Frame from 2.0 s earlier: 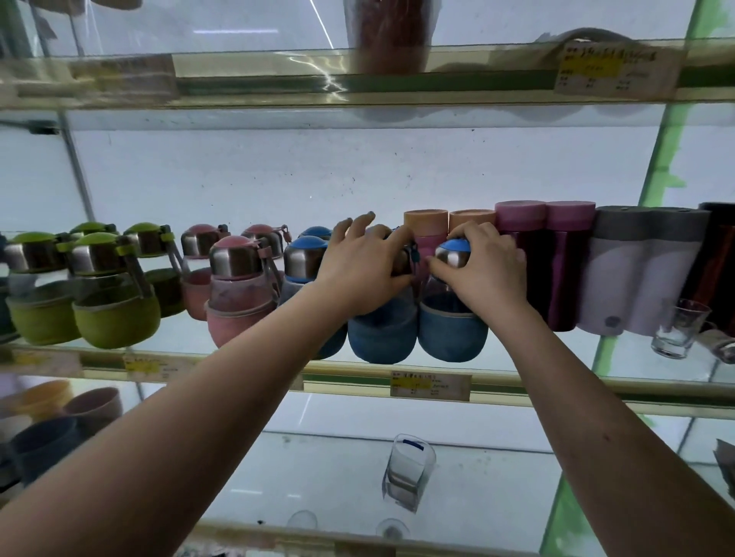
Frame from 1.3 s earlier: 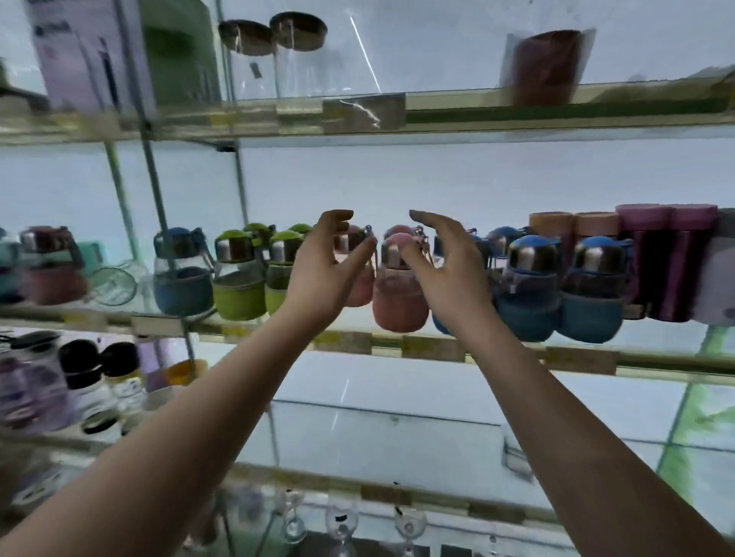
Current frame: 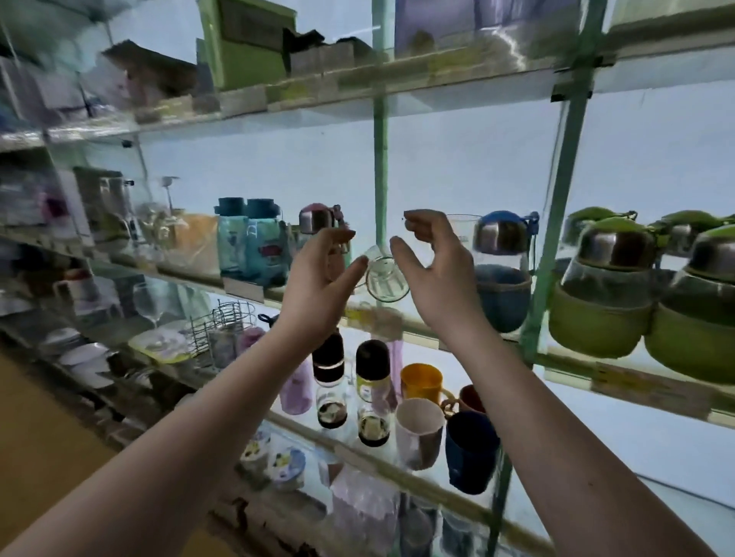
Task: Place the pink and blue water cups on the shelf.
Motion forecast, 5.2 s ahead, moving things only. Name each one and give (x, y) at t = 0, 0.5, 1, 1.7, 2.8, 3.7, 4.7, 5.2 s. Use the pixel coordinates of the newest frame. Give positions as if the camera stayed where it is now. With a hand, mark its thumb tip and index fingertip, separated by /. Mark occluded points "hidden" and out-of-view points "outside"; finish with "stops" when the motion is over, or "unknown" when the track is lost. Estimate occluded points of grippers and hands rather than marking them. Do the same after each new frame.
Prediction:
pink-sleeved water bottle with steel cap: (318, 239) (318, 251) (335, 254) (338, 247) (351, 243) (309, 295) (681, 506) outside
blue-sleeved water bottle with steel cap: (501, 272) (501, 272) (501, 272) (501, 272) (481, 273) (395, 302) outside hidden
left hand: (371, 254)/(358, 236) (330, 239)/(325, 217) (330, 233)/(328, 205) (330, 238)/(334, 207) (349, 224)/(352, 182) (294, 276)/(301, 232) outside unknown
right hand: (394, 236)/(403, 213) (351, 227)/(359, 212) (343, 232)/(355, 218) (361, 229)/(373, 213) (447, 241)/(473, 214) (357, 250)/(392, 218) outside unknown

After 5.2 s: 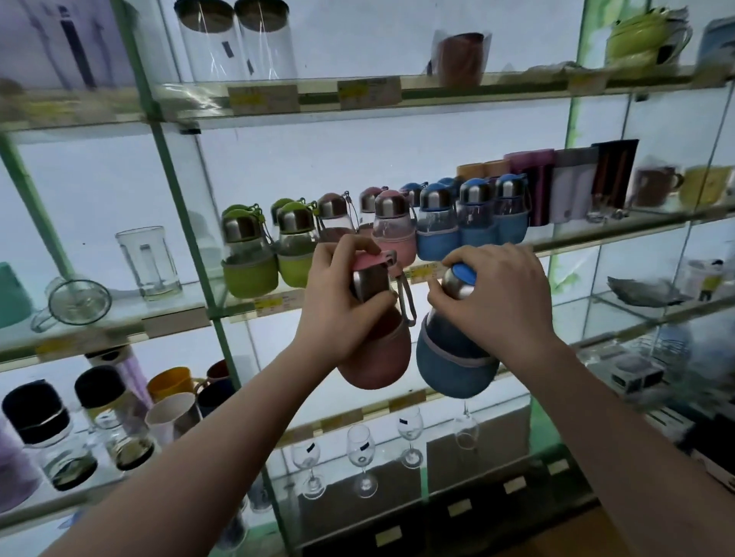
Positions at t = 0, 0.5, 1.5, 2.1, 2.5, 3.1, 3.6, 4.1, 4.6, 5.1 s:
pink-sleeved water bottle with steel cap: (374, 322) (355, 236) (358, 239) (358, 239) (347, 239) stops
blue-sleeved water bottle with steel cap: (457, 331) (419, 266) (427, 241) (422, 241) (440, 239) (542, 215) (576, 192) (554, 199) (541, 207) (539, 207)
left hand: (388, 295)/(379, 255) (368, 209)/(352, 184) (370, 211)/(356, 198) (365, 211)/(354, 204) (404, 193)/(392, 178) (508, 180)/(493, 166) (522, 189)/(510, 178) stops
right hand: (430, 278)/(445, 267) (401, 220)/(409, 219) (398, 204)/(403, 203) (396, 202)/(401, 202) (416, 199)/(420, 199) (518, 180)/(519, 181) (556, 157)/(557, 161) (534, 168)/(535, 169) (522, 176)/(523, 176) (521, 176)/(523, 175)

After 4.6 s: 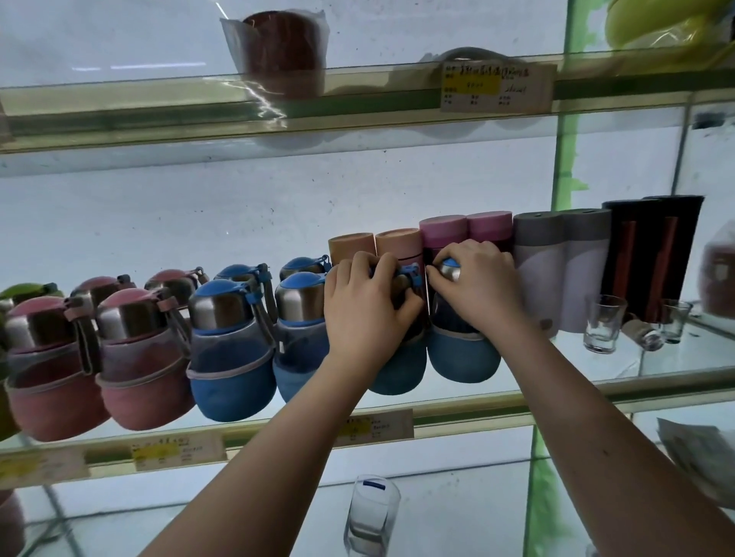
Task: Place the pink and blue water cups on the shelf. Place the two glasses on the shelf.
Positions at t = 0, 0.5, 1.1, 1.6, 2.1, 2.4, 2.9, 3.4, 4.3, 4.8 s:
left hand: (403, 288)/(389, 277) (401, 289)/(387, 279) (410, 290)/(393, 274) (396, 282)/(370, 228) (57, 350)/(73, 313) outside unknown
right hand: (428, 263)/(439, 262) (427, 264)/(438, 260) (436, 269)/(441, 254) (434, 255)/(444, 223) (147, 316)/(172, 267) outside unknown

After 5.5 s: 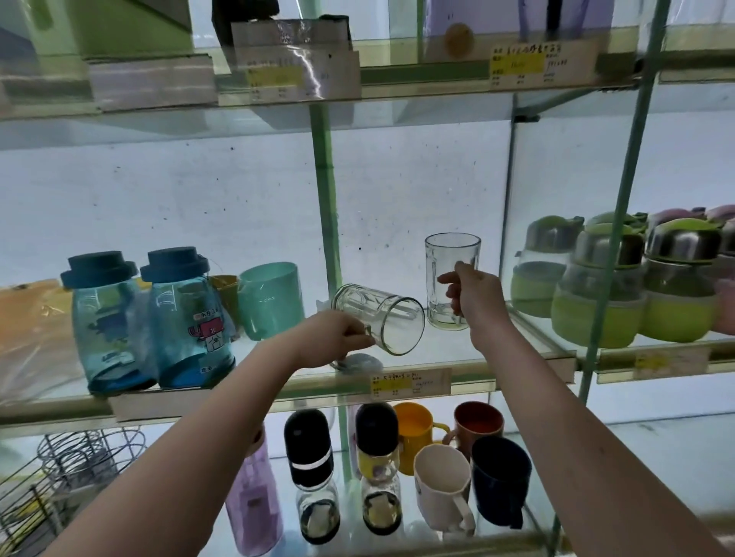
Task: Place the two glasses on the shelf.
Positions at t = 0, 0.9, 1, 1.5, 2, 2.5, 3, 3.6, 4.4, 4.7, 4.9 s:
clear glass mug with handle: (380, 318) (365, 256) (368, 255) (453, 261) outside outside (696, 509) (623, 449) (584, 437) (576, 431) (574, 427)
clear glass mug with handle: (451, 280) (453, 253) (458, 246) (564, 249) outside outside outside (664, 446) (609, 428) (603, 425) (603, 424)
left hand: (374, 338)/(352, 352) (351, 259)/(342, 290) (351, 255)/(345, 287) (429, 264)/(429, 313) outside outside (675, 517)/(718, 545) (612, 467)/(635, 478) (573, 453)/(591, 464) (566, 445)/(579, 456) (565, 442)/(579, 451)
right hand: (456, 268)/(438, 283) (467, 255)/(465, 272) (473, 249)/(471, 272) (601, 248)/(632, 290) outside outside outside (693, 462)/(702, 475) (630, 441)/(635, 449) (621, 435)/(624, 445) (621, 434)/(615, 440)

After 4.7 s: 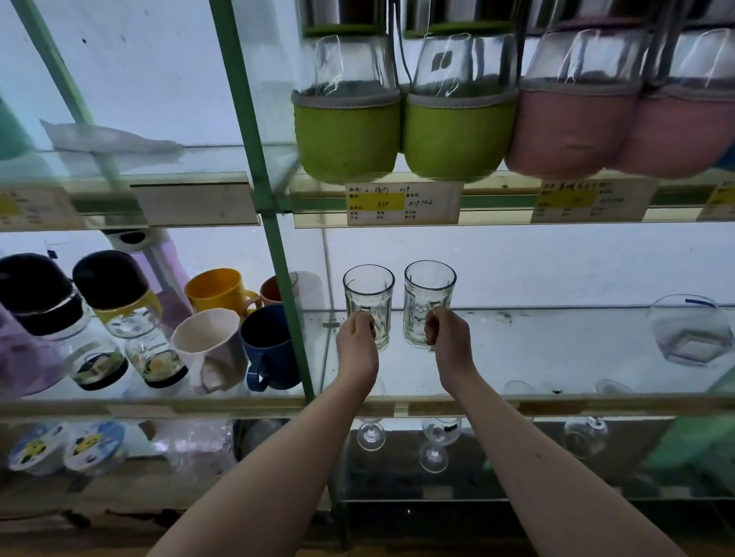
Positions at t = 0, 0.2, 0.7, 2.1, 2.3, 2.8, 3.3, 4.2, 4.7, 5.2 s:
clear glass mug with handle: (369, 304) (369, 301) (369, 302) (435, 330) (435, 330) hidden hidden hidden hidden hidden
clear glass mug with handle: (427, 304) (427, 303) (425, 302) (477, 319) (477, 319) hidden hidden hidden hidden hidden
left hand: (363, 320)/(365, 330) (365, 317)/(368, 326) (362, 308)/(375, 316) outside outside outside outside outside outside outside
right hand: (436, 315)/(429, 324) (434, 314)/(421, 319) (435, 309)/(434, 314) outside outside outside outside outside outside outside

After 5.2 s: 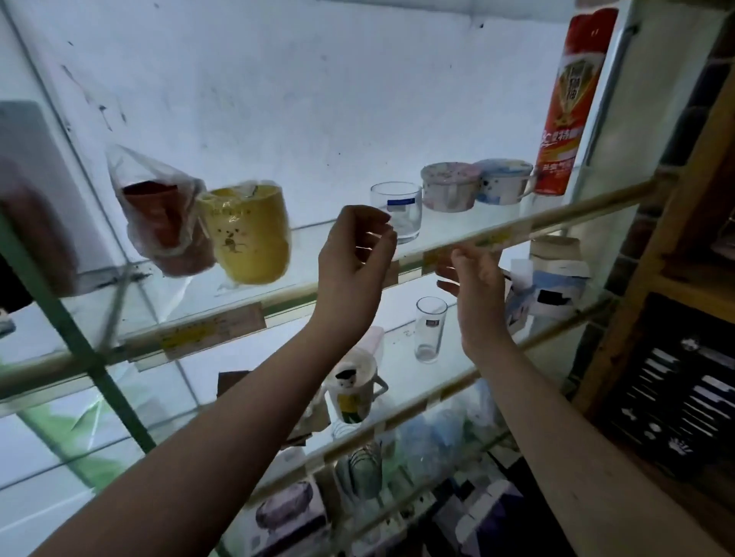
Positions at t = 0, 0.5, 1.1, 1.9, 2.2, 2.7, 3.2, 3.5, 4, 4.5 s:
tall clear drinking glass with label: (428, 330) (428, 330) (428, 330) (422, 336) (410, 346) (408, 367) (413, 413) (412, 530) outside hidden
tall clear drinking glass with label: (263, 406) (263, 406) (263, 406) (263, 406) (264, 398) (283, 385) (306, 419) outside outside hidden
left hand: (391, 229)/(390, 221) (393, 334)/(392, 326) (409, 333)/(413, 326) (324, 355)/(319, 349) (290, 389)/(257, 372) (283, 395)/(262, 384) (332, 434)/(279, 412) outside/(291, 527) outside unknown
right hand: (456, 253)/(450, 244) (447, 305)/(444, 302) (431, 326)/(450, 311) (406, 345)/(424, 326) (392, 350)/(410, 331) (389, 369)/(409, 347) (390, 415)/(412, 388) (374, 517)/(403, 491) outside unknown

